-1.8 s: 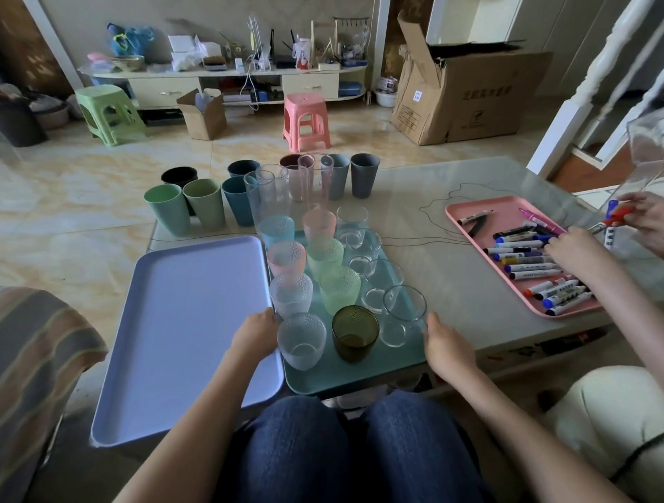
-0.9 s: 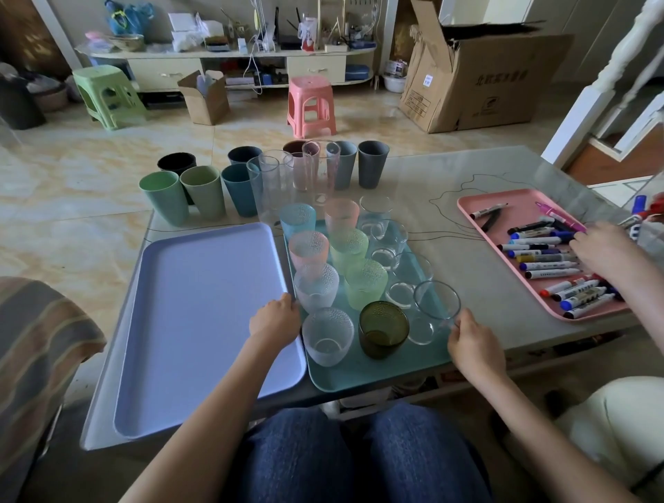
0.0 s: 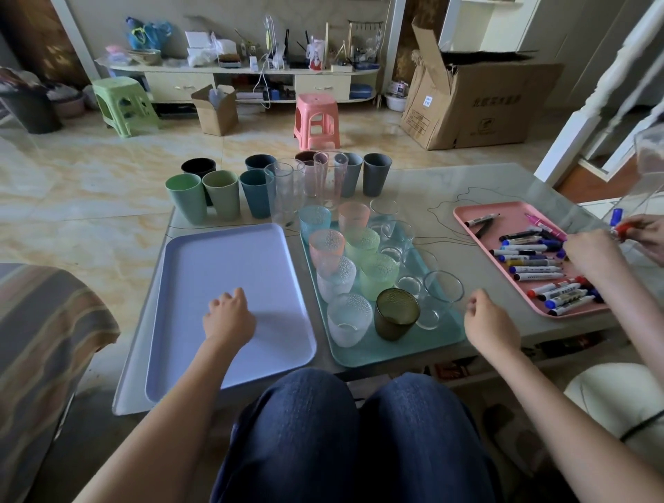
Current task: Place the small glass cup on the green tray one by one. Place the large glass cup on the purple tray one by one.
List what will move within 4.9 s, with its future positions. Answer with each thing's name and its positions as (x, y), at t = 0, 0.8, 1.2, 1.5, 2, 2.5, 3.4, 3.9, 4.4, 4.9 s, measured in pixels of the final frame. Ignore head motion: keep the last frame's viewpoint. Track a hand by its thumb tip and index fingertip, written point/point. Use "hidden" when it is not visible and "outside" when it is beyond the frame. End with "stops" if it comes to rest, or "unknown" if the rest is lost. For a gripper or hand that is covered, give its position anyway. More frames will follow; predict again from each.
purple tray: (230, 303) (224, 304) (217, 300) (212, 304) (216, 303) (220, 302) (229, 303) stops
left hand: (242, 312)/(238, 303) (211, 333)/(193, 306) (210, 336)/(195, 306) (203, 347)/(196, 310) (161, 328)/(174, 308) (160, 341)/(162, 298) (162, 335)/(165, 298) (161, 320)/(166, 294) (167, 303)/(170, 284) (178, 298)/(179, 281)
right hand: (472, 307)/(472, 303) (270, 286)/(251, 289) (274, 321)/(249, 312) (282, 336)/(241, 321) (278, 352)/(268, 327) (273, 342)/(279, 321) (282, 325)/(286, 315) (258, 279)/(256, 286) (266, 187)/(266, 170) (276, 186)/(281, 186)

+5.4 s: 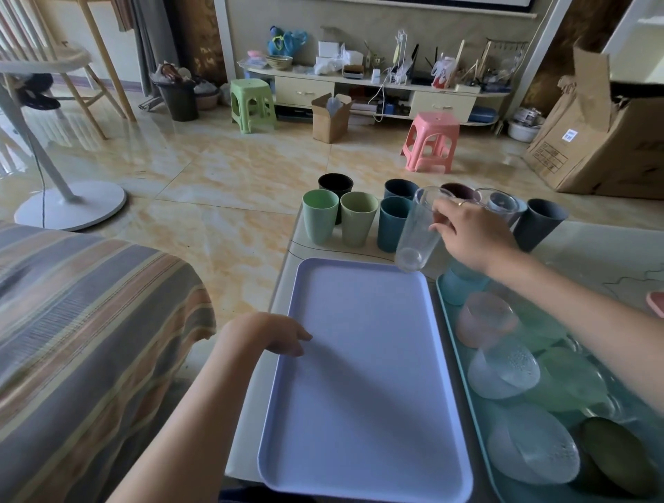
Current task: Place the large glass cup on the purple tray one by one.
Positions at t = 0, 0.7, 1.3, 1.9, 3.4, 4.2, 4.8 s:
tall clear glass: (422, 229) (328, 249) (337, 250) (417, 259) stops
tall clear glass: (463, 227) (463, 227) (463, 227) (463, 227) (507, 217) (423, 305) (422, 299)
left hand: (300, 347)/(309, 327) (292, 372)/(304, 331) (295, 373)/(304, 330) (299, 370)/(301, 328) (301, 364)/(301, 325) (297, 372)/(294, 339) (299, 370)/(293, 339)
right hand: (432, 223)/(440, 220) (332, 241)/(338, 238) (349, 237)/(344, 238) (423, 251)/(434, 250) (539, 204)/(541, 207) (432, 299)/(439, 300) (432, 294)/(437, 298)

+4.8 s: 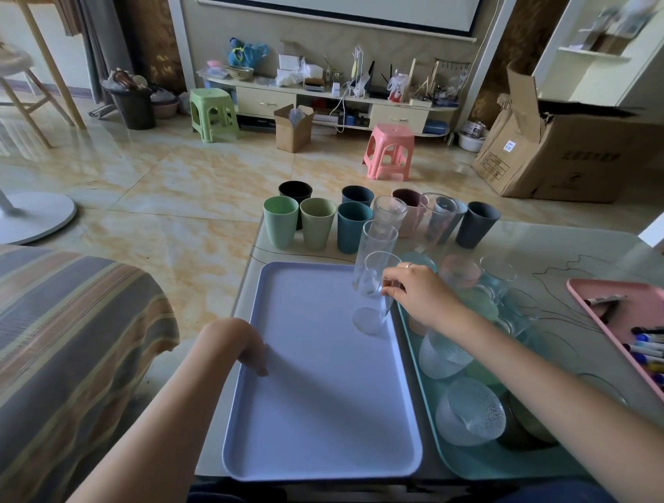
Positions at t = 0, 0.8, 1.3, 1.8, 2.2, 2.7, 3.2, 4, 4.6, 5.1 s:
large pink-tinted glass: (436, 220) (436, 220) (429, 224) (443, 212) (471, 227) (395, 335) (382, 342) stops
tall textured clear glass: (387, 220) (387, 220) (387, 220) (387, 220) (387, 220) (387, 220) (387, 220) (387, 220) (390, 219) (435, 179)
left hand: (263, 368)/(258, 340) (271, 362)/(250, 355) unknown
right hand: (382, 287)/(387, 290) (429, 223)/(430, 207) (435, 225)/(434, 227) (454, 206)/(453, 206) (496, 228)/(498, 230) (420, 337)/(420, 343) (401, 353)/(403, 360) (416, 217)/(405, 202) (403, 217)/(399, 220) (462, 184)/(460, 185)

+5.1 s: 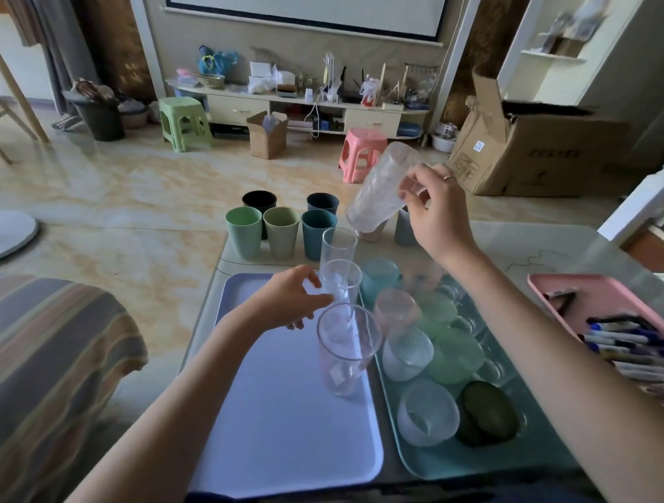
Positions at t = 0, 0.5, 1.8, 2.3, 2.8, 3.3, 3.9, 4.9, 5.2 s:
tall textured clear glass: (382, 188) (352, 315) (355, 422) stops
left hand: (335, 294)/(321, 287) (306, 306)/(309, 299) (350, 349)/(336, 330) (348, 352)/(336, 332) (349, 356)/(348, 349) (343, 345)/(340, 346) (345, 346)/(338, 345) (345, 346)/(341, 344) (334, 338)/(342, 335)
right hand: (408, 192)/(406, 193) (392, 310)/(391, 311) (379, 434)/(371, 434) (369, 437)/(368, 436) (359, 454)/(364, 441) (362, 458)/(364, 435) (366, 458)/(367, 427) (363, 449)/(368, 430) (362, 445)/(369, 422)

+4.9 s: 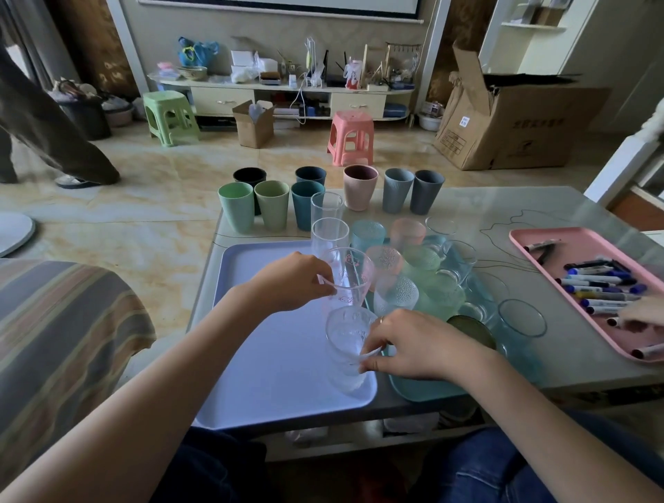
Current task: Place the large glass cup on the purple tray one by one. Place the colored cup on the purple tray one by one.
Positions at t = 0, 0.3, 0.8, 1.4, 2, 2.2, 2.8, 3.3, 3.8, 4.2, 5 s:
dark gray ribbed cup: (425, 193) (425, 193) (425, 193) (425, 193) (416, 196) (430, 178) (286, 158) (275, 224) (277, 225) (266, 230) (283, 233)
light blue-gray ribbed cup: (396, 191) (396, 191) (396, 191) (396, 191) (393, 193) (403, 177) (273, 195) (279, 256) (278, 258) (257, 264) (236, 264)
olive green cup: (273, 204) (273, 204) (273, 204) (273, 204) (268, 200) (257, 198) (213, 226) (208, 235) (226, 237) (219, 239) (207, 230)
mint green cup: (238, 206) (238, 206) (238, 206) (238, 206) (236, 213) (228, 218) (196, 272) (184, 277) (209, 280) (215, 286) (185, 281)
left hand: (335, 287)/(332, 287) (324, 280)/(332, 279) (266, 237)/(277, 236) (259, 188)/(259, 178) (252, 205)/(251, 205) (246, 209)/(241, 207) (209, 242)/(200, 242) (196, 246)/(188, 245) (217, 241)/(210, 243) (246, 238)/(224, 258) (206, 255)/(197, 252)
right hand: (354, 364)/(359, 354) (352, 358)/(359, 346) (366, 189)/(365, 213) (405, 184)/(403, 174) (420, 188)/(408, 192) (430, 174)/(418, 177) (302, 165)/(281, 173) (300, 219)/(283, 236) (297, 223)/(279, 239) (279, 236)/(264, 249) (294, 234)/(290, 228)

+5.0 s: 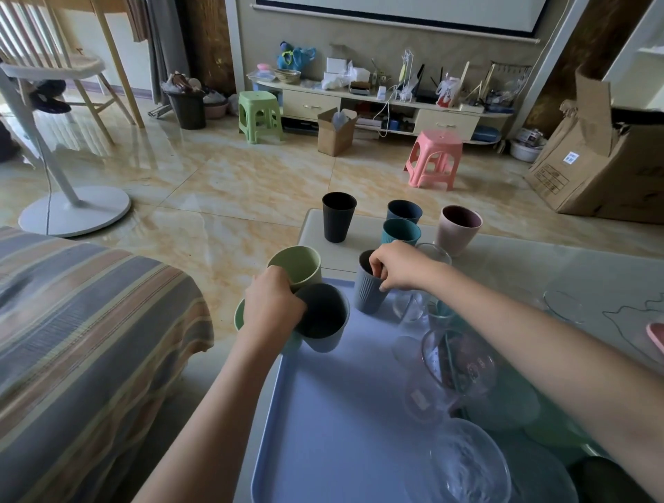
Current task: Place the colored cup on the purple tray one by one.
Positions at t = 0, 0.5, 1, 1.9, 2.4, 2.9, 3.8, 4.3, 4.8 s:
light blue-gray ribbed cup: (322, 317) (324, 317) (332, 319) (358, 318) (366, 325) (375, 330) stops
olive green cup: (297, 272) (298, 273) (310, 275) (309, 277) (313, 280) (331, 280) (353, 364) (361, 394) (368, 396)
mint green cup: (267, 327) (271, 327) (280, 329) (292, 327) (293, 330) (294, 326) (284, 378) (310, 390) (310, 423)
left hand: (291, 299)/(283, 296) (292, 297)/(288, 298) (302, 297)/(299, 298) (305, 290)/(300, 292) (305, 293)/(298, 295) (319, 293)/(315, 292) (302, 351)/(300, 321) (324, 359)/(348, 339) (335, 389)/(353, 384)
right hand: (385, 287)/(381, 279) (360, 253)/(364, 255) (333, 340)/(353, 329) (373, 323)/(387, 319) (382, 332)/(397, 314) (367, 289)/(342, 258) (388, 373)/(381, 371) (373, 406)/(377, 392) (399, 340)/(385, 341)

